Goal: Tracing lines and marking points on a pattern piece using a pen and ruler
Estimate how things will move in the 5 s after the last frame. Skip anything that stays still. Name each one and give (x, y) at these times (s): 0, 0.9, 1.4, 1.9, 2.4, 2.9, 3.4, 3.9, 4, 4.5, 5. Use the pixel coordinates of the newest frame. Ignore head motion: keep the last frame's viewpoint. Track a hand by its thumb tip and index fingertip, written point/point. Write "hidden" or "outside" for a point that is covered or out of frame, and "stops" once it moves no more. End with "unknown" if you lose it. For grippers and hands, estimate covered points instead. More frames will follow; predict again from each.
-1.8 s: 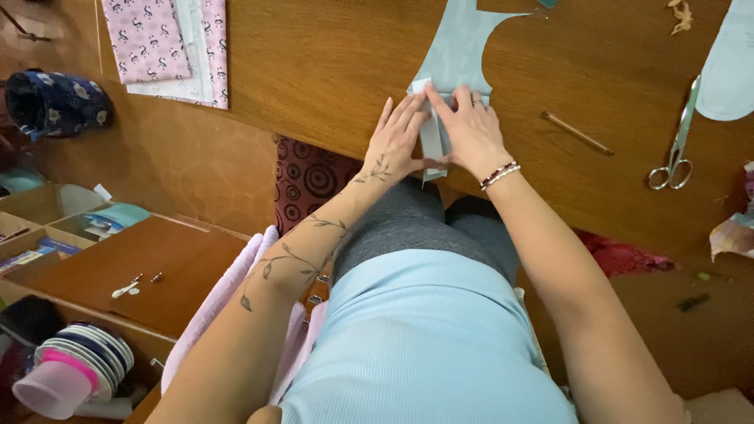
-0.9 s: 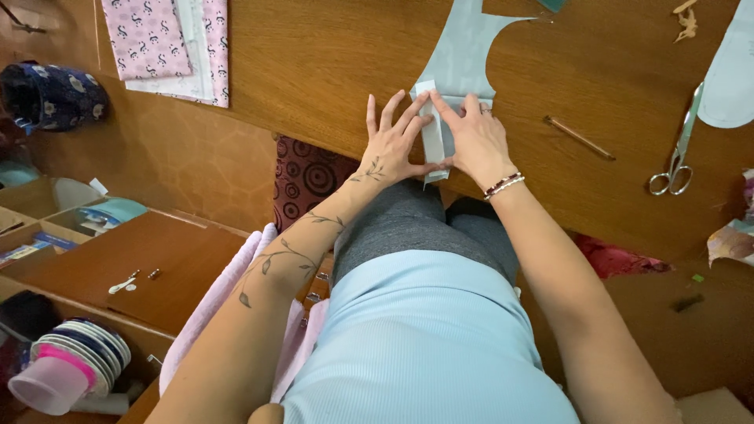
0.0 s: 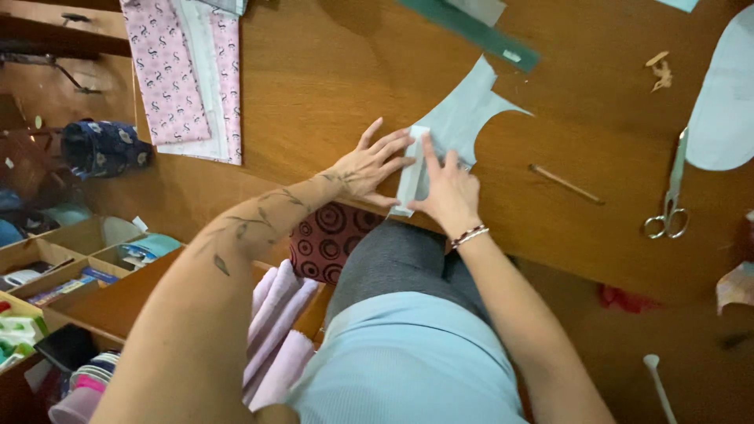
white paper strip: (411, 168) (398, 194) (423, 184) (427, 182) (428, 177) (424, 173) stops
grey-blue fabric pattern piece: (454, 132) (442, 163) (465, 150) stops
left hand: (401, 205)/(415, 159) (376, 220)/(403, 198) (404, 214)/(426, 186) (412, 209)/(431, 184) (415, 203)/(435, 172) (415, 204)/(427, 170) (414, 208)/(434, 160) stops
right hand: (407, 208)/(427, 135) (387, 230)/(415, 162) (442, 188)/(447, 171) (445, 187)/(448, 170) (442, 189)/(448, 168) (441, 183)/(450, 165) (440, 183)/(452, 167) (439, 183)/(452, 167) (439, 183)/(452, 166) (436, 186)/(452, 168) (416, 208)/(429, 189)

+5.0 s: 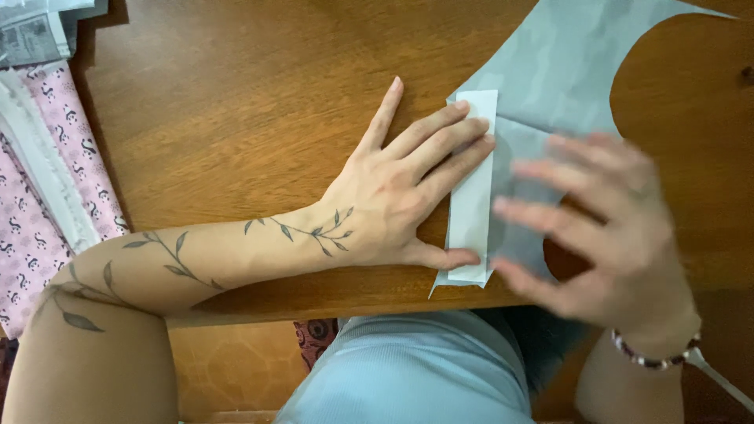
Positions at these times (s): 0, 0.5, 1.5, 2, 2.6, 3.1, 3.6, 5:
orange ballpoint pen: (748, 77) (748, 77) (748, 77) (748, 77) (624, 62) (608, 112) (604, 119) (632, 87)
right hand: (485, 256)/(501, 208) (463, 262)/(475, 245) (541, 211)/(551, 199) outside (562, 47)/(582, 27) (516, 83)/(526, 82) (517, 83)/(525, 86) (579, 70)/(611, 60)

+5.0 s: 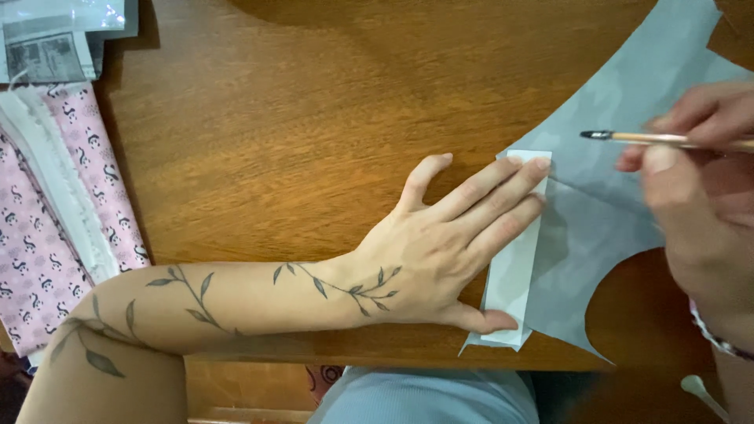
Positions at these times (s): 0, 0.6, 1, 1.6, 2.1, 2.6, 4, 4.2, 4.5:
orange ballpoint pen: (677, 140) (670, 166) (668, 172) (645, 398) (637, 412) (635, 414) outside (597, 421) (610, 420)
left hand: (519, 330)/(536, 197) (521, 328)/(529, 204) (522, 330)/(527, 206) (518, 335)/(521, 201) (528, 337)/(521, 199) (532, 342)/(523, 198) stops
right hand: (644, 146)/(681, 140) (581, 153)/(587, 153) (579, 158)/(585, 157) (551, 357)/(556, 363) (540, 346)/(539, 362) (536, 351)/(536, 364) (511, 354)/(508, 364) (518, 363)/(523, 367) (533, 366)/(540, 369)

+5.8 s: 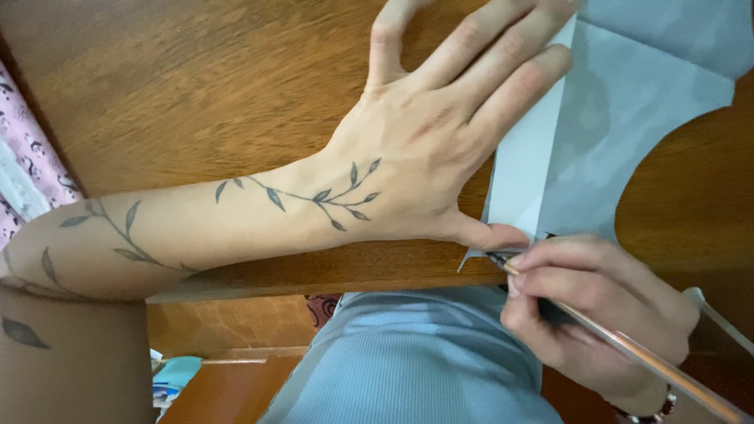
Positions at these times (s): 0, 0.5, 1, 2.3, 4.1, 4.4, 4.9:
white paper strip: (530, 120) (531, 117) (538, 112) (530, 117) (524, 114) (551, 117) (692, 19)
orange ballpoint pen: (613, 338) (613, 337) hidden outside outside (745, 126) outside
left hand: (546, 245)/(549, 55) (544, 243)/(548, 57) (535, 247)/(552, 50) (522, 238)/(545, 57) (512, 234)/(549, 43) (536, 233)/(600, 33) (635, 162)/outside
right hand: (519, 268)/(521, 281) (517, 261)/(517, 275) (723, 76)/(713, 99) outside (711, 64)/(697, 6) (625, 157)/(649, 85) (658, 163)/(751, 63)

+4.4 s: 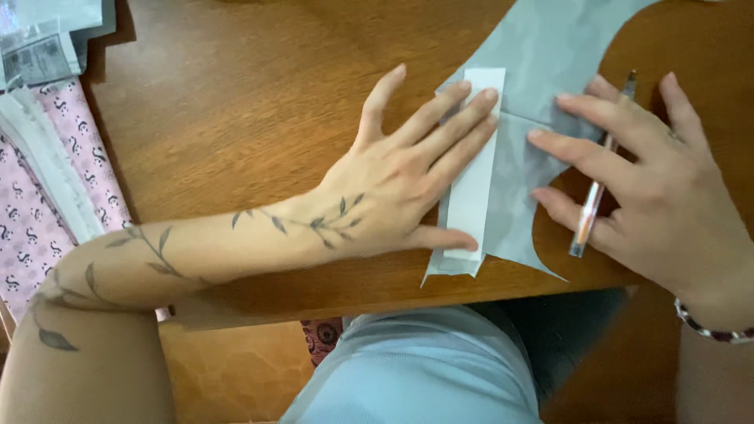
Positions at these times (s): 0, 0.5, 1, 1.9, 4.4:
white paper strip: (475, 165) (547, 103) (531, 79) (531, 70) (524, 78)
orange ballpoint pen: (603, 165) (635, 168) (600, 206) (599, 202) (556, 213)
left hand: (481, 248)/(493, 113) (536, 192)/(584, 48) (520, 140)/(569, 27) (525, 130)/(562, 17) (529, 102)/(548, 25)
right hand: (539, 191)/(538, 142) (553, 191)/(581, 126) (540, 217)/(546, 191) (516, 226)/(543, 176) (503, 213)/(508, 174)

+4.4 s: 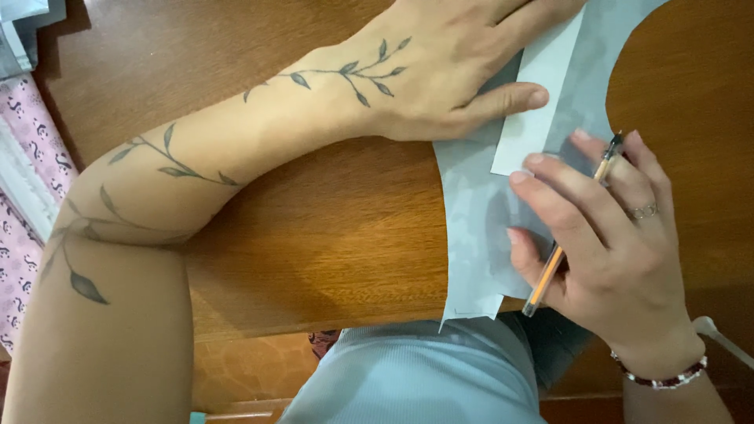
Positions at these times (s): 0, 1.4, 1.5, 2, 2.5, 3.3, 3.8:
white paper strip: (542, 68) (550, 54) (550, 54) (560, 56) (557, 64) (555, 76) (553, 71)
orange ballpoint pen: (573, 224) (747, 167) (672, 288) (619, 150) (619, 148) stops
teal plastic ruler: hidden (489, 67) (425, 163) (472, 193) (464, 187) stops
left hand: (545, 97)/(573, 4) (379, 76)/(437, 81) (370, 108)/(440, 121) (482, 231)/(492, 121) (483, 258)/(471, 133) (490, 288)/(470, 130) (490, 287)/(469, 130)
right hand: (513, 221)/(520, 178) (583, 257)/(584, 232) (576, 291)/(570, 245) (536, 172)/(532, 132) (527, 167)/(528, 126) (529, 158)/(534, 116) (532, 160)/(539, 113)

